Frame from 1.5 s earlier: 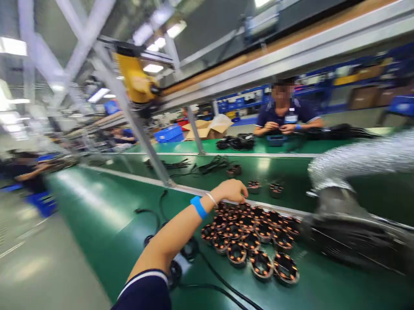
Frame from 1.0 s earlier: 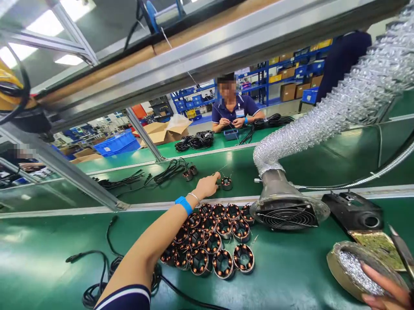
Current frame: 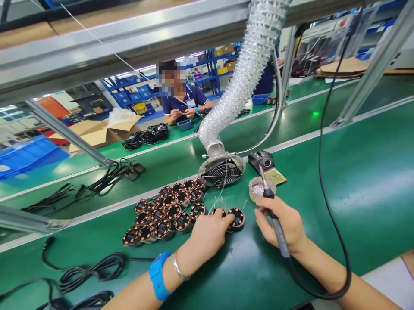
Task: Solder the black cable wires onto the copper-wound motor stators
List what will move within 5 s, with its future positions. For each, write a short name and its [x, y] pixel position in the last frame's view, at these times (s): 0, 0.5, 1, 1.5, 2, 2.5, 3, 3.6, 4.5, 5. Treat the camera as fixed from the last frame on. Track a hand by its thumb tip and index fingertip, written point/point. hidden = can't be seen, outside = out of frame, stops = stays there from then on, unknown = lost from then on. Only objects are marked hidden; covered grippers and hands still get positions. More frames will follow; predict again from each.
copper-wound motor stator: [235, 220] [246, 231] [247, 243] [245, 243] [246, 239] [246, 240] [246, 243] [246, 236] [240, 240] [239, 241]
soldering iron: [274, 215] [261, 232] [261, 240] [256, 242] [258, 238] [258, 241] [259, 241] [264, 238] [253, 244] [247, 238]
bundled black power cable: [81, 302] [81, 302] [81, 302] [81, 302] [81, 302] [81, 302] [81, 302] [111, 292] stops
thin silver solder wire: [107, 45] [107, 45] [178, 166] [181, 165] [192, 154] [181, 150] [183, 161] [186, 140] [182, 141] [158, 167]
left hand: [223, 224]/[233, 217] [221, 241]/[229, 242] [234, 224]/[229, 238] [236, 228]/[229, 242] [235, 237]/[230, 255] [230, 259]/[230, 275] [205, 256]/[208, 248] [222, 254]/[222, 259] [227, 239]/[228, 250] [225, 239]/[225, 251]
right hand: [260, 210]/[257, 205] [247, 237]/[244, 225] [253, 255]/[246, 240] [252, 252]/[242, 239] [251, 248]/[243, 235] [251, 249]/[242, 235] [252, 252]/[243, 238] [250, 243]/[248, 235] [234, 242]/[229, 237] [233, 234]/[228, 239]

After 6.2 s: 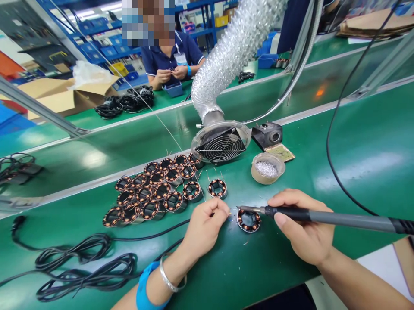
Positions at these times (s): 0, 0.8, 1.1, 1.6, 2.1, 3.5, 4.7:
soldering iron: [310, 216] [300, 244] [306, 246] [307, 242] [264, 226] [293, 230] [313, 256]
bundled black power cable: [91, 278] [94, 275] [94, 274] [96, 274] [92, 279] [95, 278] [101, 274]
thin silver solder wire: [165, 129] [168, 134] [169, 134] [170, 136] [168, 135] [156, 143] [159, 146]
left hand: [226, 209]/[227, 218] [228, 210]/[228, 220] [228, 210]/[227, 220] [228, 210]/[228, 220] [232, 213]/[227, 228] [231, 214]/[228, 226] [232, 216]/[230, 230]
right hand: [276, 210]/[271, 205] [271, 232]/[261, 226] [277, 234]/[266, 226] [278, 230]/[270, 219] [240, 213]/[229, 213] [266, 218]/[256, 203] [283, 249]/[270, 239]

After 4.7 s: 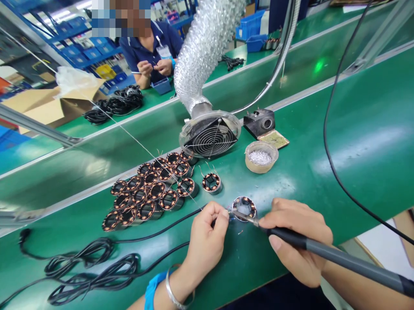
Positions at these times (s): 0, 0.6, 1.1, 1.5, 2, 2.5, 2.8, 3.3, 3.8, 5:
soldering iron: [304, 242] [311, 245] [274, 228] [265, 231] [257, 235] [263, 221] [268, 226] [317, 237] [313, 245] [297, 200]
bundled black power cable: [97, 279] [99, 278] [95, 281] [92, 284] [91, 285] [94, 281] [100, 277] [96, 281] stops
thin silver solder wire: [142, 146] [145, 147] [138, 145] [142, 135] [128, 145] [128, 148] [132, 148] [135, 152] stops
left hand: [227, 209]/[225, 223] [227, 209]/[226, 222] [225, 211]/[224, 229] [229, 216]/[228, 232] [237, 213]/[226, 231] [233, 211]/[225, 226] [231, 211]/[224, 226] [230, 214]/[225, 227] [230, 214]/[225, 228] [234, 210]/[230, 227]
right hand: [275, 237]/[261, 229] [282, 239]/[268, 227] [252, 214]/[240, 212] [250, 218]/[233, 219] [243, 224]/[227, 221] [245, 212]/[236, 210] [247, 214]/[239, 209] [282, 228]/[269, 220] [279, 235]/[264, 231] [274, 185]/[268, 173]

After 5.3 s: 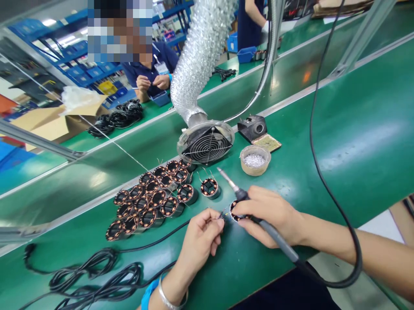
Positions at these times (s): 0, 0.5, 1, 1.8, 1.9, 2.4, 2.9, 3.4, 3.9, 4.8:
copper-wound motor stator: [239, 211] [237, 217] [237, 217] [239, 222] [243, 219] [260, 249] stops
copper-wound motor stator: [209, 188] [209, 188] [209, 188] [209, 188] [209, 188] [221, 202] [226, 209] [239, 207] stops
soldering iron: [260, 220] [251, 212] [250, 213] [248, 216] [248, 208] [243, 210] [240, 211] [253, 206] stops
thin silver solder wire: [133, 158] [125, 144] [128, 149] [154, 134] [160, 114] [155, 118] [143, 140] [153, 142] [156, 145] [142, 139]
left hand: [226, 218]/[221, 226] [229, 215]/[232, 222] [221, 211]/[223, 221] [208, 233]/[221, 222] [198, 212]/[205, 196] [216, 213]/[228, 207] [216, 200]/[210, 211] [226, 210]/[219, 223] [228, 221]/[227, 236] [193, 220]/[194, 225]
right hand: [244, 215]/[235, 215] [237, 212]/[227, 213] [235, 211]/[225, 211] [234, 214]/[224, 212] [234, 218]/[226, 205] [226, 212]/[220, 197] [230, 221]/[221, 203] [245, 213]/[233, 200] stops

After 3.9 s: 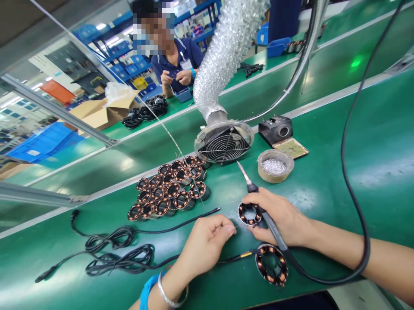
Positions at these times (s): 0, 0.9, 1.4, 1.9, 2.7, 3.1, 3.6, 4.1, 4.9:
copper-wound motor stator: [250, 214] [248, 213] [249, 210] [245, 211] [238, 213] [238, 219] [240, 216] stops
soldering iron: [266, 216] [264, 217] [262, 213] [237, 212] [247, 214] [249, 214] [253, 215] [276, 218] [279, 204]
bundled black power cable: [110, 240] [108, 239] [125, 241] [121, 242] [115, 243] [116, 242] [119, 238] [124, 236] [128, 233]
thin silver solder wire: [175, 142] [163, 133] [142, 130] [128, 130] [129, 122] [133, 126] [135, 133] [143, 136] [151, 141]
left hand: [237, 226]/[234, 241] [202, 217]/[203, 221] [224, 219]/[221, 233] [217, 213]/[223, 216] [219, 208]/[222, 222] [225, 211]/[223, 225] [223, 205]/[221, 217] [223, 200]/[220, 209] [223, 200]/[222, 209]
right hand: [254, 221]/[244, 205] [254, 222]/[243, 206] [240, 215]/[230, 207] [225, 217]/[217, 205] [229, 218]/[220, 206] [230, 206]/[220, 204] [231, 207]/[224, 205] [251, 206]/[237, 191] [254, 201]/[246, 197]

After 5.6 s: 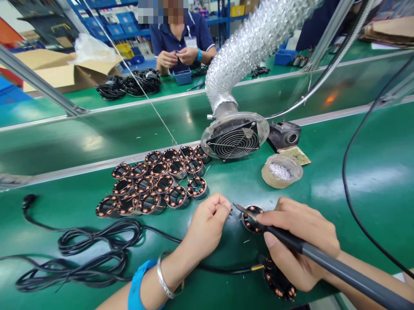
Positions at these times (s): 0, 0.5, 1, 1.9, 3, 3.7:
soldering iron: [299, 245] [309, 242] [305, 242] [313, 243] [274, 232] [270, 225]
thin silver solder wire: [160, 116] [161, 118] [161, 119] [162, 121] [152, 119] [158, 122]
left hand: [230, 202]/[226, 214] [230, 203]/[226, 215] [229, 203]/[226, 214] [231, 202]/[227, 214] [238, 208]/[232, 225] [238, 208]/[230, 219]
right hand: [273, 230]/[258, 224] [278, 227]/[264, 221] [276, 228]/[261, 222] [280, 226]/[267, 216] [250, 215]/[240, 220] [251, 211]/[240, 209]

